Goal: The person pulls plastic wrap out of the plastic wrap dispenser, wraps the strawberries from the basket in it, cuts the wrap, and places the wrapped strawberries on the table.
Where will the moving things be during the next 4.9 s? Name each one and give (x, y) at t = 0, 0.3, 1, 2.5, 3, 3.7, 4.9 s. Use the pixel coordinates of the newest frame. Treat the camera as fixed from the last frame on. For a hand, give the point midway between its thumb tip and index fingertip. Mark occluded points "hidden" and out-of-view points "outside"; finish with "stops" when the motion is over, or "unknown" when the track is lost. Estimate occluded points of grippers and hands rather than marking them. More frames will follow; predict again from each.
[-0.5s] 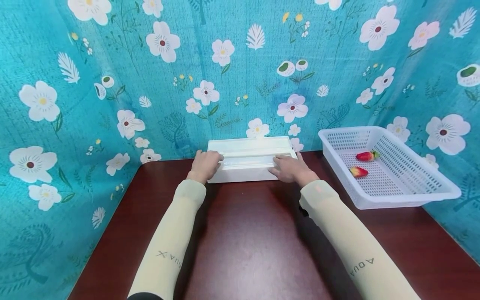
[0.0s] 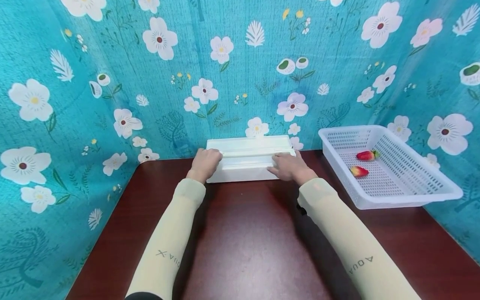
right hand: (275, 162) (275, 163) (275, 158) (284, 158) (290, 157) (291, 154) (293, 153)

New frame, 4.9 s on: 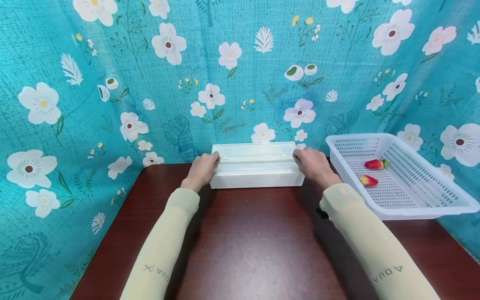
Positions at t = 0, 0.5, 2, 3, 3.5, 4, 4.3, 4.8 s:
right hand: (300, 159) (302, 159) (302, 159) (306, 158) (307, 158) (309, 159) stops

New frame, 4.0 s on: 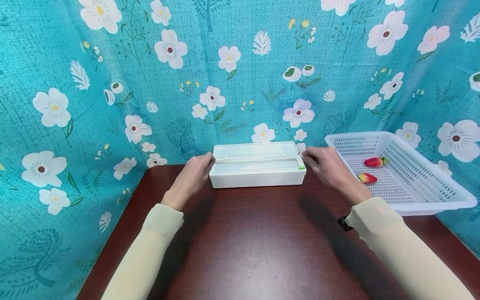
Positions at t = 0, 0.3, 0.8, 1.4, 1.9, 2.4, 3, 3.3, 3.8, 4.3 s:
clear plastic wrap sheet: (257, 159) (257, 159) (257, 159) (257, 160) (258, 161) (259, 161) (259, 162) (260, 167) (261, 173) (262, 180)
left hand: (218, 164) (218, 164) (217, 163) (215, 164) (214, 165) (213, 167) (211, 170) (212, 176) (211, 190) (208, 198)
right hand: (306, 157) (307, 158) (309, 158) (312, 159) (315, 159) (317, 159) (320, 161) (322, 170) (326, 184) (328, 194)

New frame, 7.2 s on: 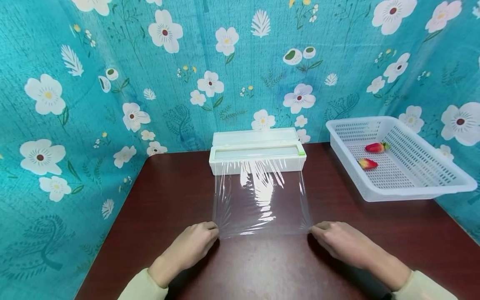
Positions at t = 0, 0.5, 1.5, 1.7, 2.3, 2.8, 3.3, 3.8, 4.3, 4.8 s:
left hand: (219, 239) (222, 239) (221, 243) (221, 243) (222, 241) (223, 239) (224, 240) (224, 238) (223, 238) (228, 229)

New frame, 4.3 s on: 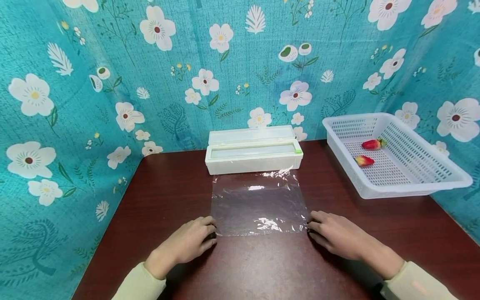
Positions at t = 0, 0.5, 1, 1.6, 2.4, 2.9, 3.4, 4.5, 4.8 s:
red and yellow strawberry: (364, 161) (364, 161) (364, 161) (364, 161) (364, 161) (361, 163) hidden (377, 144) (368, 149)
left hand: (220, 238) (224, 230) (233, 226) (234, 227) (234, 230) (232, 229) stops
right hand: (313, 234) (312, 234) (312, 233) (324, 198) (366, 151) (365, 171) unknown

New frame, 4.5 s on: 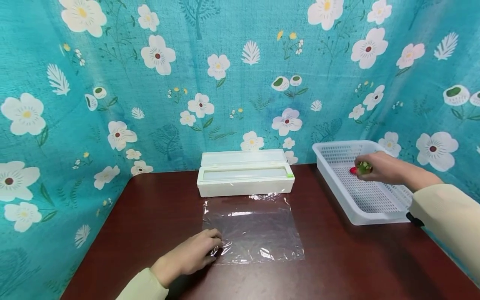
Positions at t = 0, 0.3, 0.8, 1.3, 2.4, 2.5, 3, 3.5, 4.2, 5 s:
red and yellow strawberry: (364, 168) (355, 172) (321, 186) (290, 207) (253, 235) stops
left hand: (222, 254) (222, 256) (224, 255) (233, 245) (251, 242) stops
right hand: (360, 175) (351, 176) (321, 191) (290, 211) (259, 239) stops

